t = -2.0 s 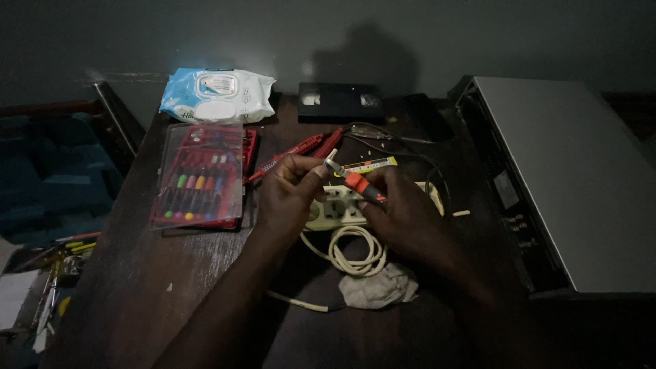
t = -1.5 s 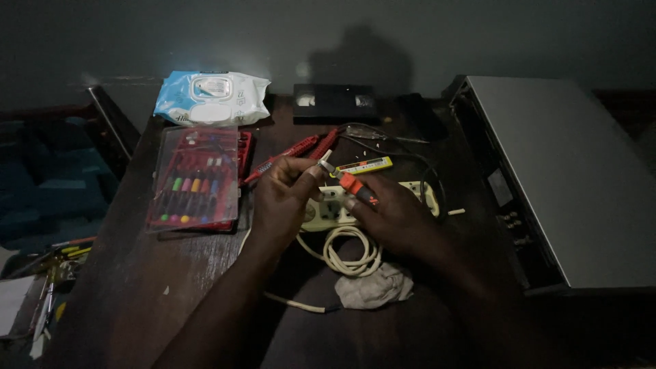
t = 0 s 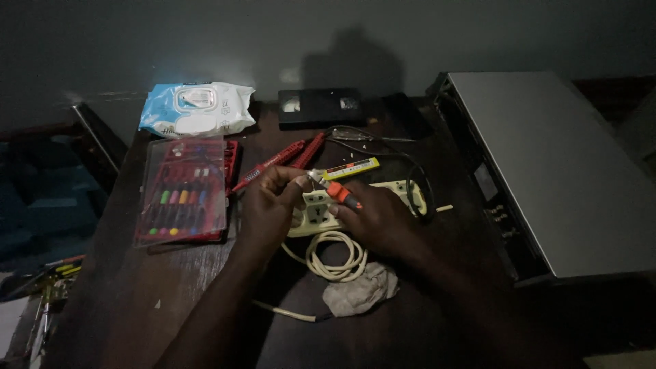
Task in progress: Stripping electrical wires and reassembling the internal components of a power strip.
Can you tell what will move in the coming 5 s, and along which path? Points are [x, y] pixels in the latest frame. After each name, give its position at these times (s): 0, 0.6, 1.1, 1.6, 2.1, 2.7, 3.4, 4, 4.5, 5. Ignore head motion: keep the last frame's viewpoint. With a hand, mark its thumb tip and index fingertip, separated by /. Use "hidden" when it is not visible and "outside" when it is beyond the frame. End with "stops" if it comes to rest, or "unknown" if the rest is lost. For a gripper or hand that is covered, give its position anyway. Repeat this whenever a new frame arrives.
orange-handled cutting pliers: [337, 192] [338, 250] [348, 256] stops
left hand: [303, 179]/[307, 180] [295, 204]/[307, 171] [319, 195]/[326, 181] [321, 185]/[326, 188] [317, 179]/[323, 194] [317, 190]/[331, 179] [325, 187]/[334, 181] [322, 186]/[329, 178] [314, 182]/[324, 173] [323, 183]/[325, 181]
right hand: [335, 209]/[343, 200] [355, 277]/[350, 247] [329, 196]/[328, 170] [338, 188]/[336, 184] [347, 178]/[343, 176] [345, 180]/[343, 178] [346, 181]/[344, 178] [344, 181]/[342, 175] [345, 179]/[336, 174] [336, 188]/[332, 183]

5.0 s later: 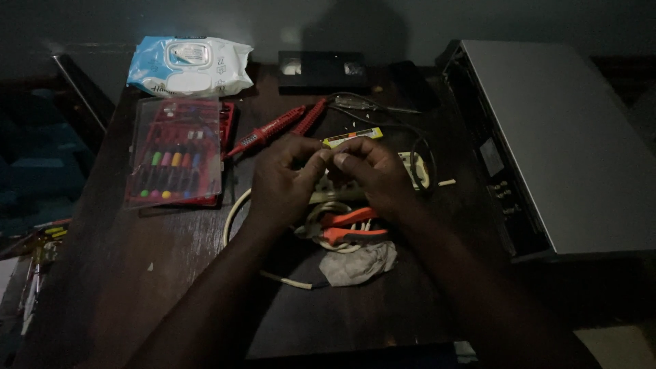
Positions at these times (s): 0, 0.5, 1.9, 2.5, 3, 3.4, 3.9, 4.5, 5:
orange-handled cutting pliers: [346, 227] [346, 227] [346, 227] [346, 227] [345, 230] [390, 159] [390, 222] [389, 253] [389, 253]
coiled white cable: [335, 228] [335, 226] [338, 227] [332, 225] [317, 232] [337, 230] [294, 210] [305, 239] [308, 244]
left hand: [325, 149]/[328, 147] [314, 146]/[323, 142] [322, 165]/[336, 150] [276, 164]/[298, 147] [288, 233]/[286, 218] [330, 253]/[337, 237] [278, 238]/[282, 221] [273, 254]/[274, 231] [280, 249]/[280, 226]
right hand: [338, 156]/[335, 151] [345, 171]/[341, 164] [349, 170]/[350, 166] [353, 182]/[361, 178] [342, 252]/[330, 224] [375, 182]/[377, 148] [375, 228]/[362, 198] [322, 218]/[315, 200] [314, 226]/[312, 220]

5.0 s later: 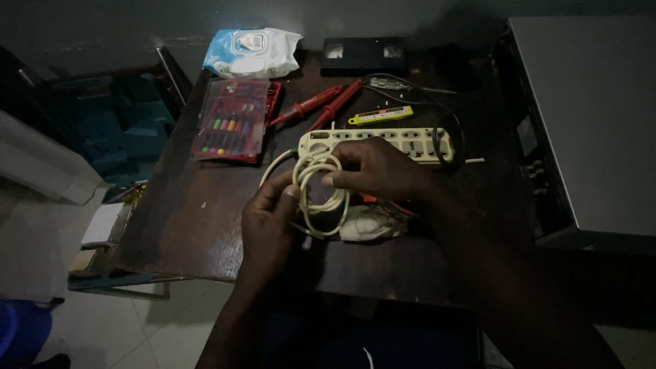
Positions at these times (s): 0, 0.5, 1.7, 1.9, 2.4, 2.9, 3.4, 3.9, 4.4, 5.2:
coiled white cable: [320, 191] [321, 187] [309, 165] [313, 167] [315, 189] [323, 196] [322, 194] [321, 187] [327, 189] [324, 194]
left hand: [293, 188]/[298, 173] [295, 194]/[298, 179] [284, 193]/[280, 186] [288, 194]/[284, 189] [274, 191]/[274, 182] [283, 184]/[287, 170] [282, 187]/[291, 175] [290, 182]/[294, 169] [310, 189]/[303, 177] [296, 192]/[303, 177]
right hand: [326, 175]/[327, 173] [325, 165]/[325, 158] [369, 111]/[367, 111] [375, 121]/[385, 106] [402, 101]/[395, 93] [386, 125]/[365, 118] [368, 136]/[359, 126] [321, 160]/[315, 156] [333, 149]/[335, 159] [333, 160]/[334, 171]

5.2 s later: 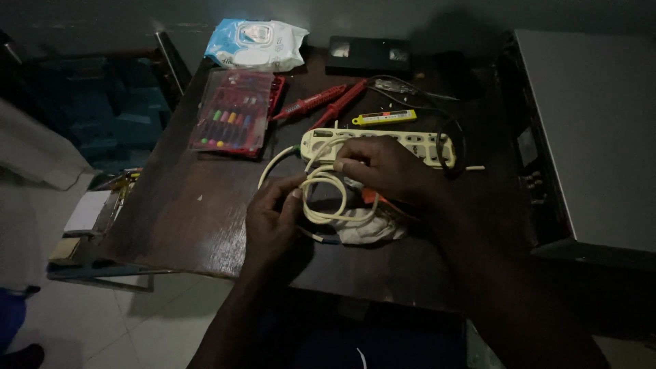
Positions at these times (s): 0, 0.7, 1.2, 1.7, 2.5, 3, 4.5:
coiled white cable: [327, 193] [320, 196] [315, 202] [315, 211] [313, 213] [316, 192] [317, 168]
left hand: [298, 189]/[306, 175] [286, 186]/[289, 177] [294, 192]/[290, 177] [297, 191]/[291, 176] [294, 188]/[292, 175] [289, 184]/[289, 175] [290, 181]/[280, 164]
right hand: [338, 159]/[338, 170] [333, 166]/[324, 164] [328, 167]/[316, 170] [324, 184]/[321, 179] [315, 180]/[301, 181] [323, 173]/[314, 168] [331, 162]/[327, 151]

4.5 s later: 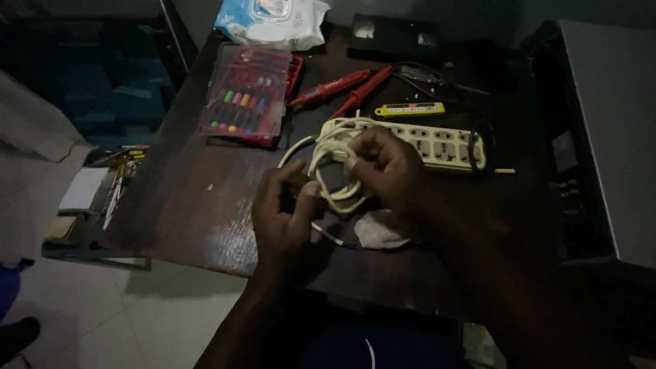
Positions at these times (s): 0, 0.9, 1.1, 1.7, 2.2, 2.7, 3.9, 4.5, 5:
coiled white cable: [340, 167] [356, 177] [360, 179] [382, 175] [414, 162] [416, 162] [410, 164] [409, 168] [416, 169]
clear plastic lid of screwdriver case: [246, 91] [246, 91] [246, 91] [246, 91] [251, 94] [254, 95] [368, 53] [381, 62] [381, 62]
left hand: [312, 181]/[302, 161] [338, 200]/[337, 206] [345, 208]/[334, 220] [343, 198]/[343, 196] [265, 150]/[226, 102] [229, 149]/[235, 122] [345, 96]/[353, 74] [310, 96]/[315, 73] [297, 111]/[294, 97]
right hand: [355, 161]/[351, 148] [397, 123]/[389, 106] [402, 125]/[399, 100] [450, 105]/[438, 96] [464, 97]/[451, 98] [457, 102]/[443, 95] [452, 99]/[442, 97] [452, 107]/[435, 106] [449, 108]/[430, 101]

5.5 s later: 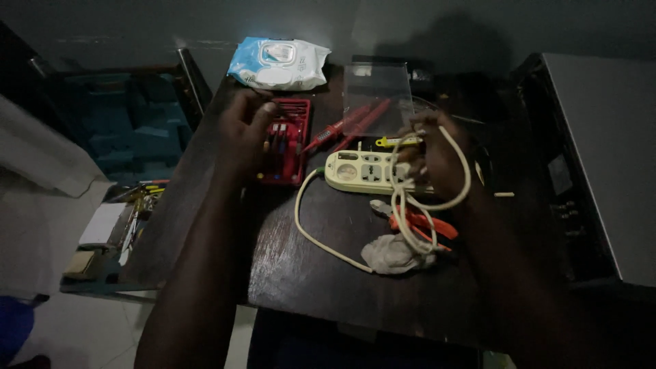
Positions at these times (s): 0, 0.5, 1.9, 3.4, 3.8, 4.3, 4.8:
coiled white cable: [425, 200] [414, 179] stops
clear plastic lid of screwdriver case: [378, 98] [378, 98] [378, 98] [338, 58] [245, 135] [265, 135] [274, 139]
left hand: [273, 101]/[270, 102] [292, 136]/[282, 120] [320, 145]/[308, 138] [311, 107]/[299, 115] [247, 165]/[194, 149] [263, 168]/[231, 160] [258, 186]/[244, 188]
right hand: [416, 125]/[413, 120] [396, 118]/[400, 104] [395, 126]/[396, 104] [424, 123]/[417, 106] [420, 124]/[411, 109] [415, 127]/[405, 108] [412, 127]/[404, 112]

